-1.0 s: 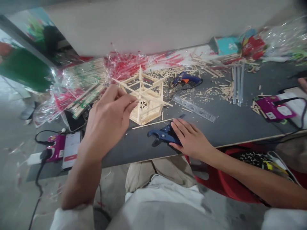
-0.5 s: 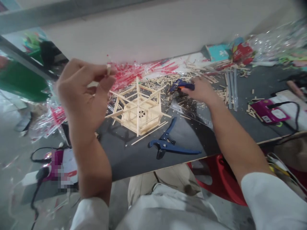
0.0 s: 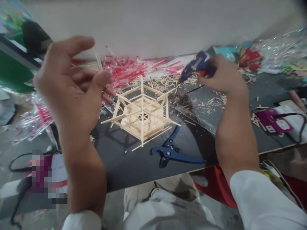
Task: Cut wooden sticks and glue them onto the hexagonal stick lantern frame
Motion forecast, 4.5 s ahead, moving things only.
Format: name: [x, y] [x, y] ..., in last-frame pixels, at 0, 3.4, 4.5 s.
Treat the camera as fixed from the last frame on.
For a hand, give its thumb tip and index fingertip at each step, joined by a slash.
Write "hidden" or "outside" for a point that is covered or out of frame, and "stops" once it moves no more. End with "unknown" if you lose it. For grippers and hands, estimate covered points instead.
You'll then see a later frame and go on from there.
blue hot glue gun: [199, 66] hidden [175, 80]
short wooden stick piece: [99, 62] hidden [147, 98]
left hand: [111, 71]/[105, 53] [141, 105]/[144, 94] [151, 103]/[148, 106]

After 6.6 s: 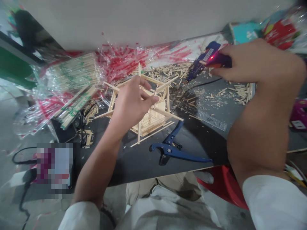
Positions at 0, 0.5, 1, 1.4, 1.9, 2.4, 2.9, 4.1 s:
blue hot glue gun: [210, 59] [212, 74] [214, 93] stops
left hand: [156, 100]/[149, 91] [155, 100]/[148, 92] [154, 100]/[150, 94] [150, 103]/[151, 104] [151, 103]/[152, 106] [151, 103]/[152, 105] [152, 103]/[153, 103] [155, 101]/[145, 111]

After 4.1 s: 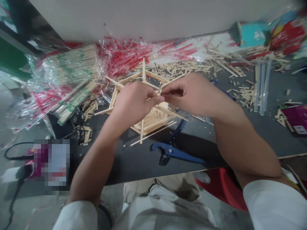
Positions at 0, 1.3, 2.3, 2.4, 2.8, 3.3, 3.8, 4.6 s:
hexagonal stick lantern frame: [146, 109] [146, 109] [146, 109] [146, 109] [146, 109] [146, 109] [146, 106] [146, 102]
left hand: [159, 99]/[148, 109] [158, 97]/[150, 106] [159, 98]/[152, 106] [158, 100]/[154, 105] [159, 101]/[155, 105] [149, 99]/[147, 102] [140, 111]/[139, 116] [140, 110]/[131, 117]
right hand: [162, 98]/[164, 106] [164, 90]/[164, 84] [163, 90]/[161, 90] [163, 91]/[161, 90] [163, 92]/[161, 90] [175, 82]/[178, 86] [187, 82]/[183, 88] [163, 147]/[158, 156]

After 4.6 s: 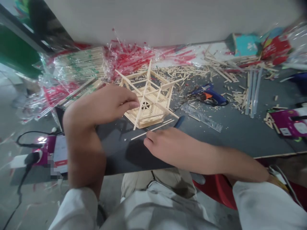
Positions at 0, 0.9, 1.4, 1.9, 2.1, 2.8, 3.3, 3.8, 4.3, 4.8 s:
long thin wooden stick: [153, 130] [144, 132] [140, 98] [139, 102] [140, 105] [142, 105] stops
left hand: [143, 104]/[134, 112] [143, 103]/[140, 114] unknown
right hand: [161, 140]/[156, 148] [167, 128]/[165, 136] [157, 92]/[157, 100] [153, 89]/[151, 96] [166, 79]/[160, 84] [160, 86]/[158, 93] [158, 89]/[156, 95] [157, 90]/[156, 96] [154, 91]/[154, 97] [162, 91]/[158, 97]

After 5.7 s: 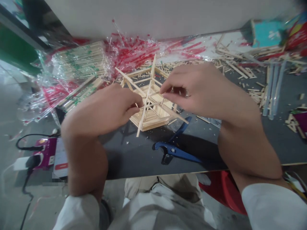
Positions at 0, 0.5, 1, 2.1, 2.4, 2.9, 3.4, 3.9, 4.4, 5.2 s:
right hand: [164, 93]/[163, 100] [162, 96]/[159, 103] [159, 97]/[155, 103] [164, 94]/[161, 101] [165, 94]/[162, 99] [169, 91]/[165, 97] [167, 86]/[157, 79] [168, 85]/[160, 93] [173, 85]/[167, 93] [169, 90]/[165, 99]

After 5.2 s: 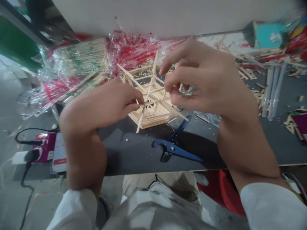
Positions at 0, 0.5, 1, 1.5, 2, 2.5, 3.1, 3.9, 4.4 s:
long thin wooden stick: [148, 103] [148, 103] [148, 103] [147, 103] [145, 103] [145, 103] hidden hidden [144, 76]
left hand: [139, 103]/[138, 112] [138, 103]/[137, 110] [138, 103]/[138, 111] [137, 104]/[134, 113] [137, 104]/[132, 113] [138, 106]/[131, 114] [135, 109]/[125, 116] [137, 108]/[133, 116] [134, 87]/[134, 92]
right hand: [170, 86]/[166, 95] [168, 83]/[156, 93] [162, 89]/[153, 96] [150, 101]/[148, 104] [152, 102]/[148, 106] [150, 102]/[146, 105] [174, 101]/[168, 100] [175, 106]/[170, 104] [172, 68]/[168, 63]

